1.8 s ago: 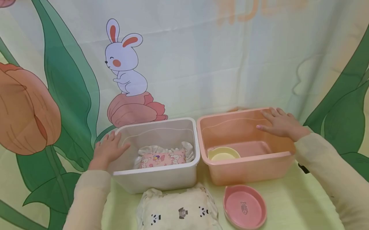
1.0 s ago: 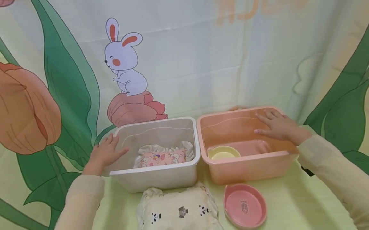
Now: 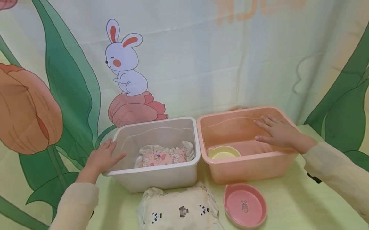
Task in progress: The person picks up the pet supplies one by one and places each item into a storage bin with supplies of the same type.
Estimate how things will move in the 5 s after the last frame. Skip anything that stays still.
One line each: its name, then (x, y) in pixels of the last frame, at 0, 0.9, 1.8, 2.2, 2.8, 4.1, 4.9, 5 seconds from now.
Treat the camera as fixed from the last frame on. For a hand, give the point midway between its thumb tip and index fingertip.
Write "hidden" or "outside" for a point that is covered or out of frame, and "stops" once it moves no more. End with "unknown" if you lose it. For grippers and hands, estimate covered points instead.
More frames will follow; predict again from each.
left hand: (125, 143) (123, 147) (122, 151) (122, 152) (120, 154) (119, 156) unknown
right hand: (244, 129) (244, 133) (245, 138) (245, 140) (243, 144) (235, 155) (231, 166) (230, 167)

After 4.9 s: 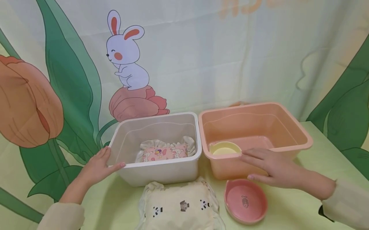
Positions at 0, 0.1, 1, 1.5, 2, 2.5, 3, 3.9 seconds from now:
right hand: (232, 162) (232, 163) (231, 169) (231, 169) (234, 169) (235, 170) (236, 172) (238, 173)

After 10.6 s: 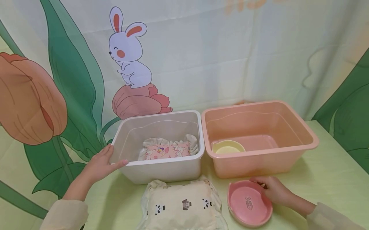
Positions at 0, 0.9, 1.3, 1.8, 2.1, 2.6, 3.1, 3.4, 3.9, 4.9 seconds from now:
pink pet bowl with fish print: (250, 203) (251, 205) (252, 204) (252, 202) (253, 202) (254, 201) (255, 200) (256, 199) (255, 197) (257, 194)
right hand: (241, 177) (242, 178) (243, 176) (243, 175) (244, 173) (244, 173) (244, 172) (244, 171) (245, 169) (245, 164)

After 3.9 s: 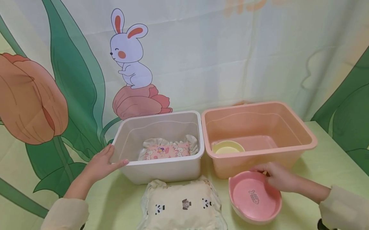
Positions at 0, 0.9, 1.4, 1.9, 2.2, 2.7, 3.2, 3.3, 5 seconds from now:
pink pet bowl with fish print: (255, 197) (256, 193) (256, 192) (257, 189) (257, 188) (257, 186) (258, 180) (258, 180) (253, 159)
right hand: (244, 169) (245, 164) (245, 163) (244, 160) (243, 159) (243, 156) (243, 150) (243, 150) (238, 134)

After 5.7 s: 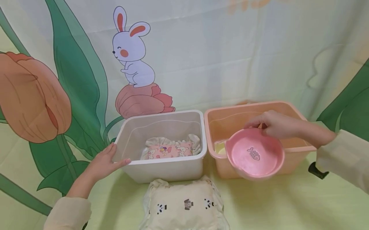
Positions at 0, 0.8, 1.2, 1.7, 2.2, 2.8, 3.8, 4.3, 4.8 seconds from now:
pink pet bowl with fish print: (255, 154) (253, 148) (252, 146) (252, 140) (253, 137) (251, 133) (249, 129) (253, 130) (254, 128)
right hand: (241, 130) (241, 125) (240, 124) (240, 120) (241, 117) (240, 115) (241, 111) (244, 112) (245, 112)

